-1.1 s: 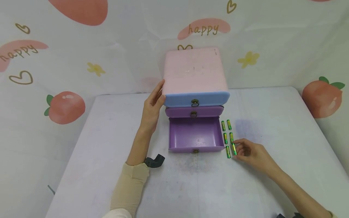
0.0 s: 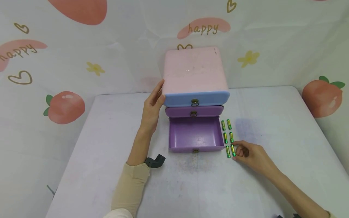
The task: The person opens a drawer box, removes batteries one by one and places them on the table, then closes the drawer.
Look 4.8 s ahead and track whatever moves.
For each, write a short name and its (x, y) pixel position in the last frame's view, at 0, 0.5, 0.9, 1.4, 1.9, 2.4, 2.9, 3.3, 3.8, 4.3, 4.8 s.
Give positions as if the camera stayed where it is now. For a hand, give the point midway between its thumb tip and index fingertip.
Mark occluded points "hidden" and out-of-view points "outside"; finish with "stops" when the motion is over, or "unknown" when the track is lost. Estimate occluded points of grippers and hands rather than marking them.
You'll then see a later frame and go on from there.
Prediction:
right hand: (233, 154) (234, 153) (235, 154) (228, 159) (219, 162) (210, 165) (203, 160) (201, 159) (198, 159) (194, 158) (191, 158)

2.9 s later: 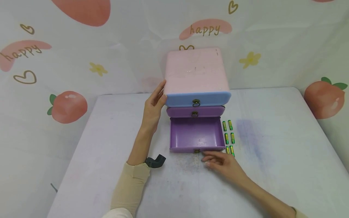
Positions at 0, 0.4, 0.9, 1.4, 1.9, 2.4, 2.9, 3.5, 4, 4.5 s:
purple plastic drawer with ring pull: (197, 136) (197, 136) (197, 136) (197, 135) (197, 135) (197, 132) (197, 128) (196, 125) stops
right hand: (204, 160) (202, 159) (199, 159) (195, 158) (192, 158) (193, 154) (193, 148) (193, 143) (192, 137) (192, 132)

